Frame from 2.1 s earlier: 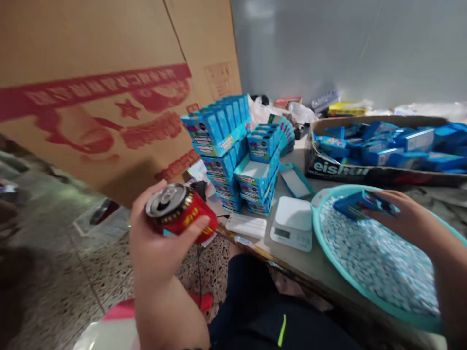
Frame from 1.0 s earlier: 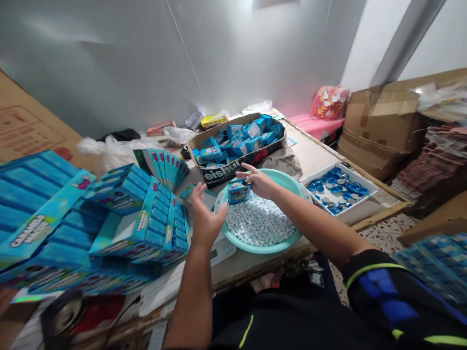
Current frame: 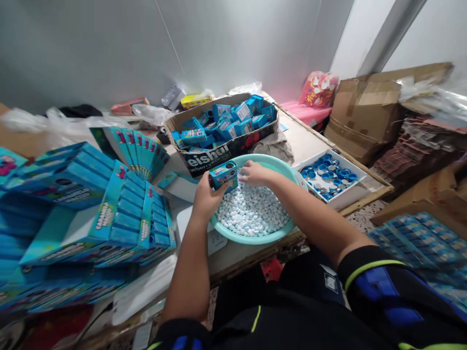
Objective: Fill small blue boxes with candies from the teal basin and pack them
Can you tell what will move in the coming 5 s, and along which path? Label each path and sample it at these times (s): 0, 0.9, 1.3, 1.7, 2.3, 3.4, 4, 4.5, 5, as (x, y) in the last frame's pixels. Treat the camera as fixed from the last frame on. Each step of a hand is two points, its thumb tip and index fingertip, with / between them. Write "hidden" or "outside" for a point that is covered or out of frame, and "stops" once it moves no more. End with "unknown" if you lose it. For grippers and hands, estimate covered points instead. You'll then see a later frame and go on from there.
handful of white-blue candies: hidden hidden (243, 148) (246, 154) (242, 157) (237, 159) (232, 163) (235, 166) hidden
left hand: (230, 182)/(220, 174) (230, 185)/(221, 177) (234, 190)/(227, 180) (234, 188)/(228, 181) (232, 187)/(225, 179) (231, 187)/(220, 175) (230, 188)/(221, 175) (230, 188)/(220, 174) (224, 183)/(211, 173)
right hand: (234, 177)/(237, 174) (242, 161)/(245, 164) (244, 131)/(245, 136) (244, 137)/(245, 144) (239, 137)/(242, 146) (231, 136)/(238, 149) (225, 142)/(230, 155) (227, 139)/(232, 153) (220, 147)/(223, 157)

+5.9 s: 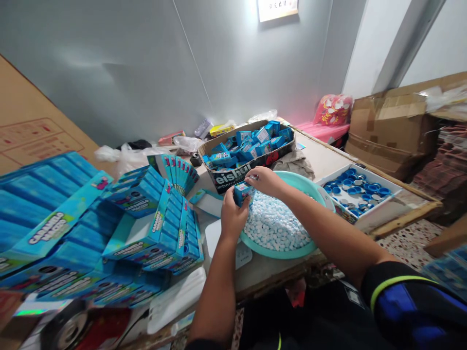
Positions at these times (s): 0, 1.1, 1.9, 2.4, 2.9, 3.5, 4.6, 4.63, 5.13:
small blue candy box: (244, 193) (243, 192) (237, 189) (231, 188) (214, 228) (218, 234) stops
left hand: (248, 195)/(238, 186) (249, 196)/(237, 186) (240, 190)/(229, 186) (234, 189)/(221, 188) (222, 230)/(202, 228) (192, 261)/(172, 260) (278, 206)/(281, 206) (277, 205)/(281, 205) (258, 195)/(262, 190)
right hand: (246, 179)/(245, 180) (252, 176)/(247, 179) (250, 174)/(248, 177) (249, 185)/(249, 187) (253, 210)/(252, 202) (258, 200)/(258, 201) (244, 173)/(244, 187) (245, 170)/(243, 185) (248, 169)/(242, 174)

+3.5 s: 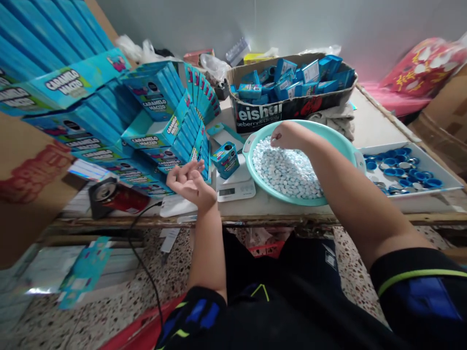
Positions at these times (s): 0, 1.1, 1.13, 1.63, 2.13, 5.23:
left hand: (195, 172)/(177, 166) (294, 154)/(297, 157) (294, 153)/(298, 154) (277, 135)/(284, 131) (272, 134)/(280, 131) (285, 157)/(291, 153)
right hand: (273, 145)/(272, 147) (269, 106)/(262, 127) (272, 101)/(262, 123) (277, 99)/(265, 109) (280, 92)/(261, 105) (272, 149)/(277, 150)

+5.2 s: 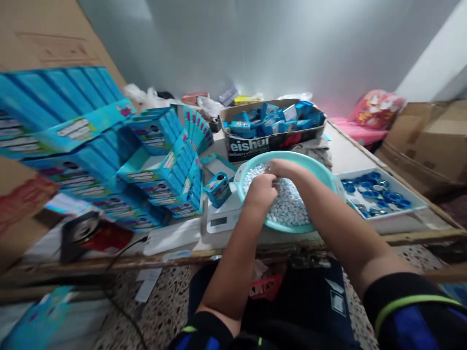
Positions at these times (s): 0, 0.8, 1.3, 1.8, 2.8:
left hand: (275, 185)/(280, 181) (223, 173)/(221, 170) (223, 173)/(220, 170) (272, 192)/(266, 180) (251, 204)/(251, 198)

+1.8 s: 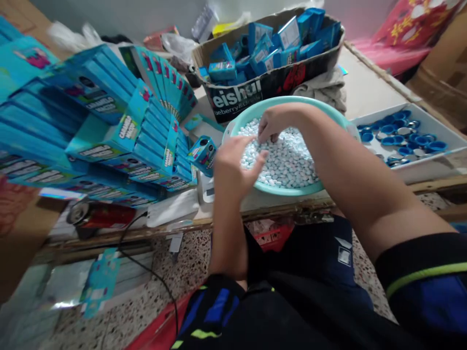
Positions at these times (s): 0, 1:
left hand: (263, 153)/(255, 139) (240, 170)/(239, 164)
right hand: (254, 143)/(260, 141) (256, 132)/(255, 130)

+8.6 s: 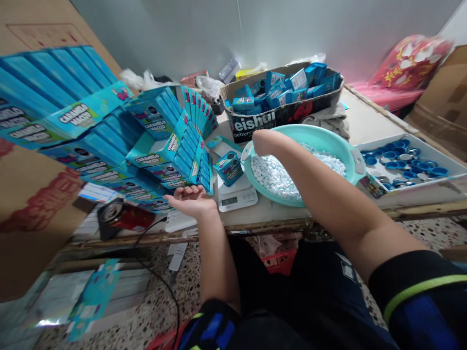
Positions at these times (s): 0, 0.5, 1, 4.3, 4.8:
left hand: (155, 198)/(184, 193) (161, 191)/(182, 191) (167, 190)/(180, 190) unknown

